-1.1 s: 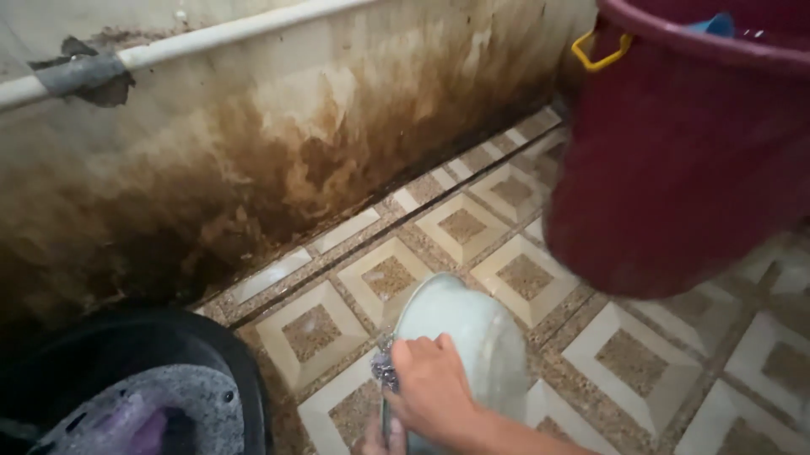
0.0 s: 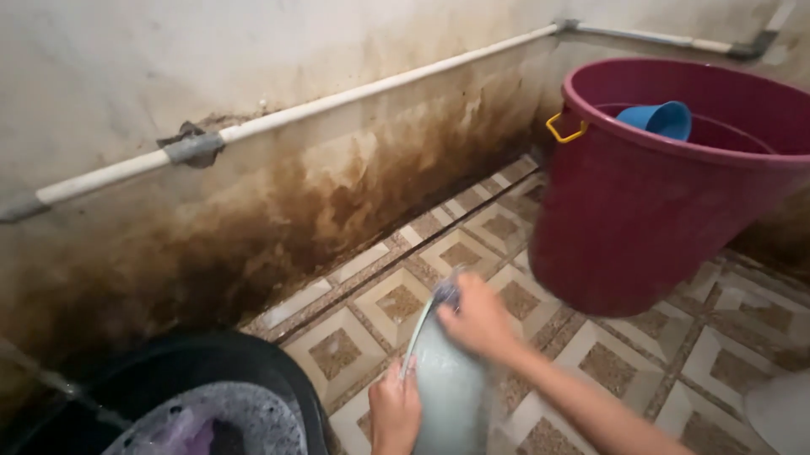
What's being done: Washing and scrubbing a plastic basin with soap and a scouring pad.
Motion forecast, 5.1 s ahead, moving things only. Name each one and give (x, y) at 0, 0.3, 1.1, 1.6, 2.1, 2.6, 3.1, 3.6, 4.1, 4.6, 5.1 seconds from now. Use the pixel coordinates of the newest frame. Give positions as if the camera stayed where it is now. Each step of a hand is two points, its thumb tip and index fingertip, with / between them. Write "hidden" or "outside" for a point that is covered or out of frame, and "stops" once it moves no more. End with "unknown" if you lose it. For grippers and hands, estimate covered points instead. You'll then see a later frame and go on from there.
pale green plastic basin: (448, 377) (438, 373) (440, 370) (449, 364) (439, 385) (414, 382) (416, 345) (414, 381) (423, 374) (418, 376) (414, 382)
steel wool scouring pad: (447, 296) (433, 265) (428, 263) (447, 269) (423, 269) (393, 275) (365, 342) (387, 303) (440, 272) (416, 252) (401, 273)
left hand: (412, 364)/(411, 371) (408, 379)/(403, 375) (411, 387)/(406, 381) (407, 394)/(402, 392) (377, 367)/(383, 365) (380, 372)/(381, 367) (372, 371)/(374, 364) (380, 379)/(380, 377) (366, 382)/(374, 372) (373, 383)/(373, 374) (376, 376)/(376, 368)
right hand: (444, 309)/(455, 291) (425, 277)/(430, 275) (419, 272)/(427, 279) (435, 253)/(436, 264) (412, 277)/(418, 260) (379, 272)/(402, 279) (347, 327)/(370, 326) (376, 302)/(394, 311) (409, 267)/(417, 263) (397, 251)/(413, 263) (397, 265)/(408, 280)

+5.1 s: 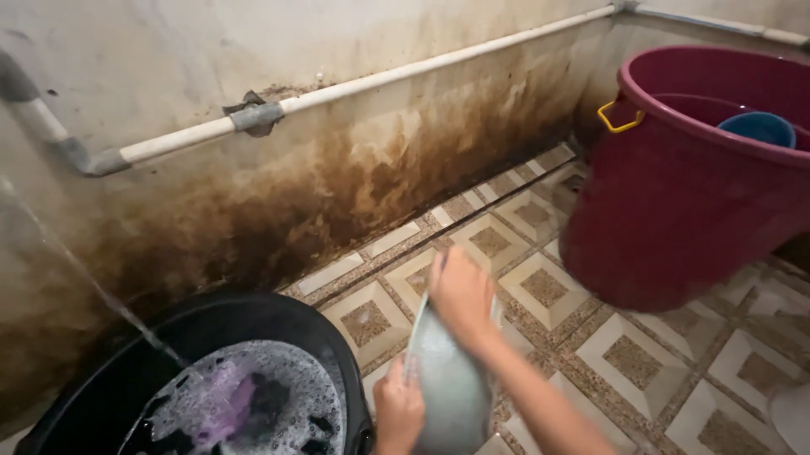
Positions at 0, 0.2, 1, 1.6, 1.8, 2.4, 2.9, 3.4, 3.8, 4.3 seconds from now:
pale green plastic basin: (452, 367) (457, 351) (461, 353) (476, 370) (463, 333) (462, 365) (460, 352) (478, 354) (480, 345) (464, 365)
steel wool scouring pad: (443, 259) (420, 323) (475, 258) (446, 299) (410, 354) (476, 269) (481, 246) (516, 269) (426, 322) (443, 292)
left hand: (414, 359)/(414, 352) (416, 359)/(414, 348) (402, 360)/(409, 356) (416, 355)/(416, 357) (405, 356)/(411, 345) (415, 365)/(419, 370) (418, 377)/(417, 369) (417, 387)/(413, 385) (418, 354)/(421, 352) (419, 372)/(421, 368)
right hand: (440, 252)/(449, 266) (414, 308)/(427, 318) (461, 237)/(469, 241) (434, 301)/(439, 289) (403, 360)/(410, 340) (464, 271)/(475, 260) (477, 249)/(482, 250) (502, 245)/(497, 247) (414, 321)/(426, 312) (437, 271)/(449, 277)

